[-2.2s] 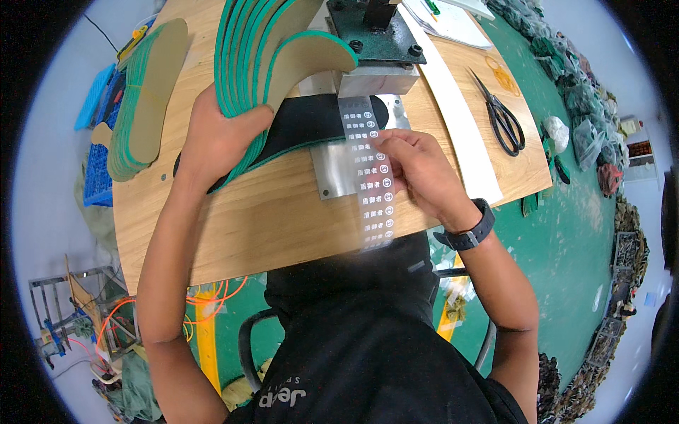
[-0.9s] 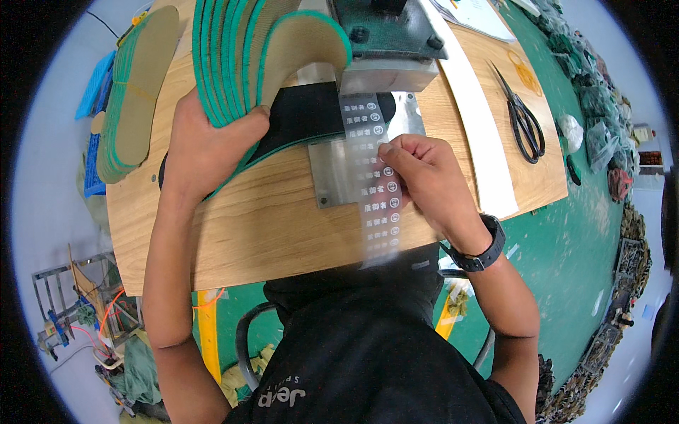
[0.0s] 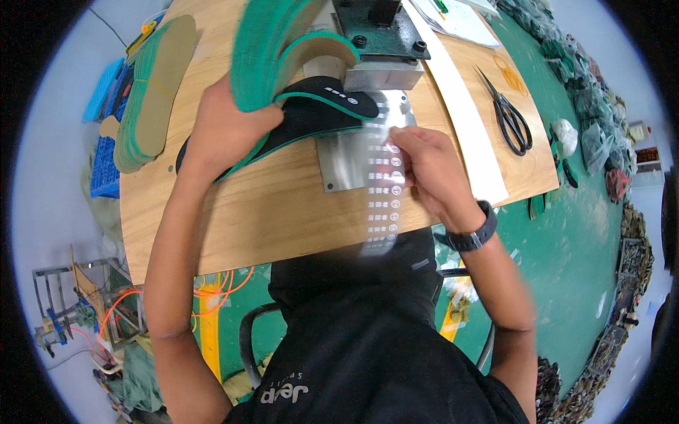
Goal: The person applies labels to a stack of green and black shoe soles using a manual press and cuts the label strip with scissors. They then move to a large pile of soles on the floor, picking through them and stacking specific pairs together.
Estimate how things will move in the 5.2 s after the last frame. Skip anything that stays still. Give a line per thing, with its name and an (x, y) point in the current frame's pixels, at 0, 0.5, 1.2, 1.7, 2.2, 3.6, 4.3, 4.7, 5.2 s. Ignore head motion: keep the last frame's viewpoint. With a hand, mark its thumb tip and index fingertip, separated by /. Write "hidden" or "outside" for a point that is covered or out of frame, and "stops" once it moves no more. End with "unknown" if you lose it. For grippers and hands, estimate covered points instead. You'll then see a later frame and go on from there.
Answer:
stack of green and black insoles: (276, 101) (260, 107) (294, 101) (302, 104) (284, 102) (244, 101) (256, 102) (261, 107) (271, 156)
clear printed label strip: (384, 178) (377, 175) (374, 183) (394, 180) (394, 172) (374, 187) (372, 178) (369, 175) (455, 139)
left hand: (275, 108)/(267, 92) (263, 103)/(261, 90) (287, 126)/(266, 73) (296, 139)/(283, 64) (282, 123)/(277, 76) (246, 98)/(235, 87) (256, 106)/(247, 90) (263, 117)/(254, 80) (225, 170)/(216, 95)
right hand: (396, 131)/(388, 147) (378, 131)/(375, 155) (381, 133)/(378, 159) (414, 137)/(407, 156) (410, 132)/(399, 147) (375, 131)/(380, 160) (379, 136)/(384, 161) (379, 138)/(382, 156) (456, 136)/(470, 114)

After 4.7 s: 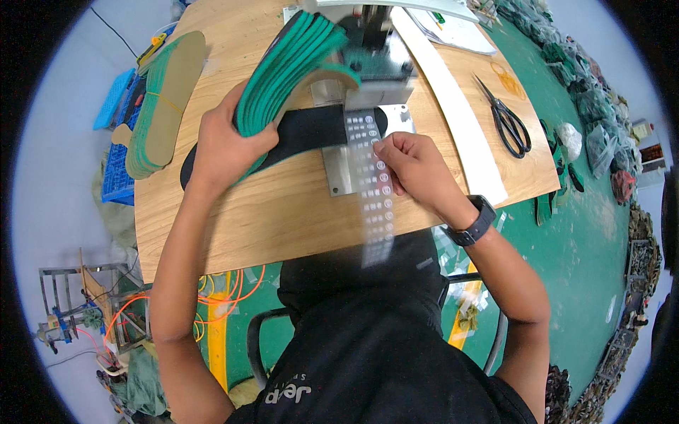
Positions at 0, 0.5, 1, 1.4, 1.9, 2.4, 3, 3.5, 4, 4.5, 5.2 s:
stack of green and black insoles: (271, 117) (278, 162) (268, 191) (350, 194) (540, 111) (529, 118) stops
stack of green and black insoles: (164, 102) (164, 102) (164, 102) (164, 97) (168, 100) (200, 200) (293, 246) (169, 259) (266, 379) (326, 201) (322, 195)
clear printed label strip: (373, 182) (455, 145) (449, 141) stops
yellow rubber band: (163, 99) hidden hidden hidden hidden (228, 251) (325, 326) (344, 261) (362, 198) (376, 147) (429, 151)
left hand: (272, 126)/(264, 92) (237, 174)/(229, 106) (225, 254)/(182, 164) (142, 139)/(124, 113) (170, 83)/(145, 86) (149, 217)/(173, 184) (272, 259)/(270, 224) (136, 301)/(149, 242) (283, 369)/(297, 347) (256, 244)/(240, 173) (259, 237)/(234, 181)
right hand: (380, 145)/(383, 162) (450, 139)/(463, 119) (286, 217)/(276, 165) (391, 231)/(410, 155) (548, 94)/(540, 104) (309, 268)/(284, 248) (358, 340)/(372, 328) (404, 263)/(389, 278) (357, 366)/(319, 346) (351, 230)/(359, 172) (387, 213)/(402, 158)

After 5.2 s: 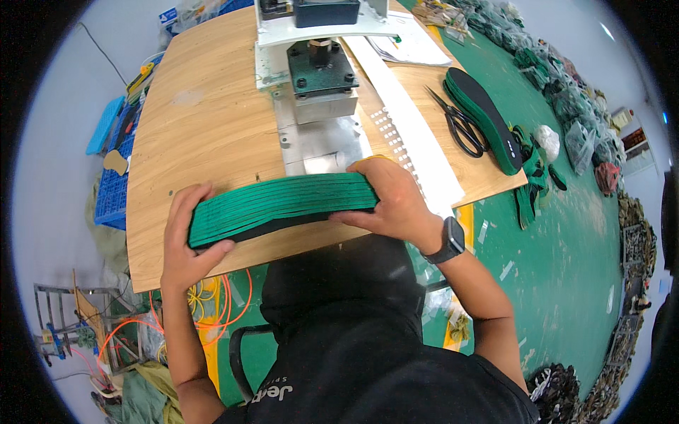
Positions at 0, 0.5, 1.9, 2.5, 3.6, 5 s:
stack of green and black insoles: (284, 205) (283, 203) (276, 173) (269, 147) stops
clear printed label strip: (397, 146) (397, 146) (397, 146) (397, 146) (405, 162) (353, 215)
left hand: (231, 242)/(209, 192) (215, 230)/(196, 186) (220, 222)/(190, 147) (213, 185)/(186, 121) (361, 196)/(360, 187) (347, 200)/(356, 206)
right hand: (342, 217)/(349, 166) (345, 208)/(353, 162) (347, 182)/(357, 141) (344, 149)/(359, 120) (377, 102)/(378, 101) (465, 130)/(470, 126)

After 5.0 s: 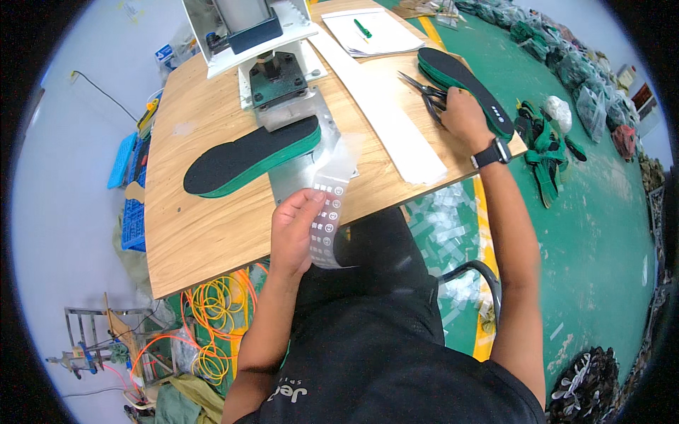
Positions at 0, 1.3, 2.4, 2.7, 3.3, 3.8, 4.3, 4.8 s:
clear printed label strip: (330, 207) (344, 229) (381, 267) (308, 222) (290, 168) stops
black scissors: (430, 96) (398, 269) (438, 117) stops
left hand: (318, 192)/(329, 197) (348, 231)/(344, 232) (378, 260)/(386, 256) (300, 219)/(313, 211) (256, 157)/(245, 123) (264, 168)/(256, 131) stops
right hand: (447, 107)/(452, 101) (420, 322)/(382, 255) (441, 121)/(455, 108) (328, 254)/(331, 234) (306, 155)/(305, 168) (305, 144)/(301, 155) stops

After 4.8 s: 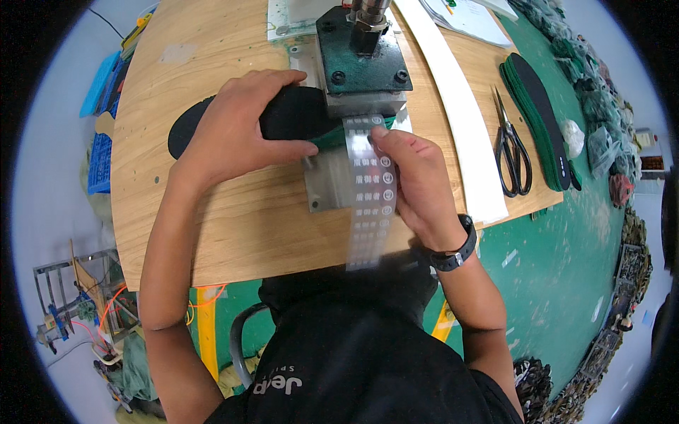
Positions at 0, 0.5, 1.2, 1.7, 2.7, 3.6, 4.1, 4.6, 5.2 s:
stack of green and black insoles: (284, 119) (279, 122) (272, 118) (287, 114) (265, 118) (261, 119) (260, 120) (281, 119) (255, 124)
clear printed label strip: (371, 191) (383, 214) (370, 183) (364, 186) (367, 183) (369, 180) (370, 187) (365, 178) (383, 164)
left hand: (299, 145)/(298, 80) (265, 104)/(271, 91) (252, 110)/(257, 98) (300, 142)/(299, 74) (249, 104)/(255, 96) (244, 98)/(247, 91) (245, 105)/(250, 89) (299, 142)/(292, 73) (238, 92)/(247, 82)
right hand: (379, 131)/(371, 147) (393, 205)/(381, 218) (376, 134)/(369, 152) (379, 135)/(369, 154) (373, 133)/(368, 152) (382, 136)/(373, 152) (377, 134)/(371, 158) (386, 139)/(377, 159) (403, 125)/(388, 139)

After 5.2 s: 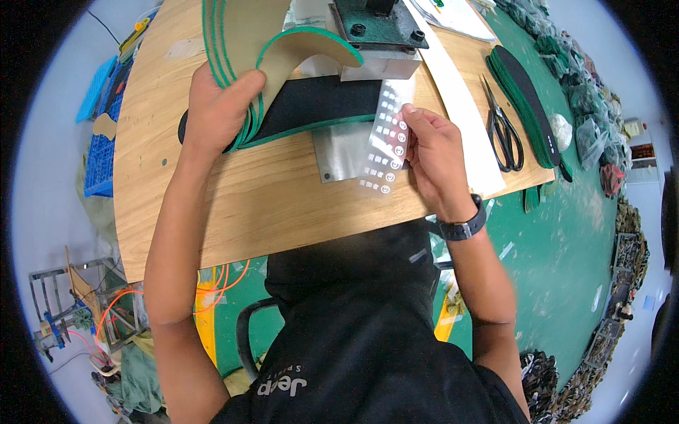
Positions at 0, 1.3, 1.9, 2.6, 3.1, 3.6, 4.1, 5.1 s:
stack of green and black insoles: (271, 101) (299, 96) (266, 95) (292, 96) (291, 92) (269, 96) (280, 91) (263, 99)
clear printed label strip: (387, 140) (372, 150) (374, 141) (370, 151) (395, 142) (374, 135) (373, 143) (365, 129)
left hand: (257, 70)/(264, 64) (310, 127)/(303, 71) (257, 79)/(260, 74) (290, 116)/(285, 63) (290, 113)/(290, 67) (254, 82)/(254, 78) (277, 104)/(275, 76) (253, 89)/(250, 81)
right hand: (404, 104)/(390, 116) (391, 109)/(383, 139) (380, 116)/(379, 137) (382, 118)/(382, 147) (407, 124)/(397, 139) (379, 121)/(381, 143) (382, 124)/(385, 148) (373, 122)/(380, 146)

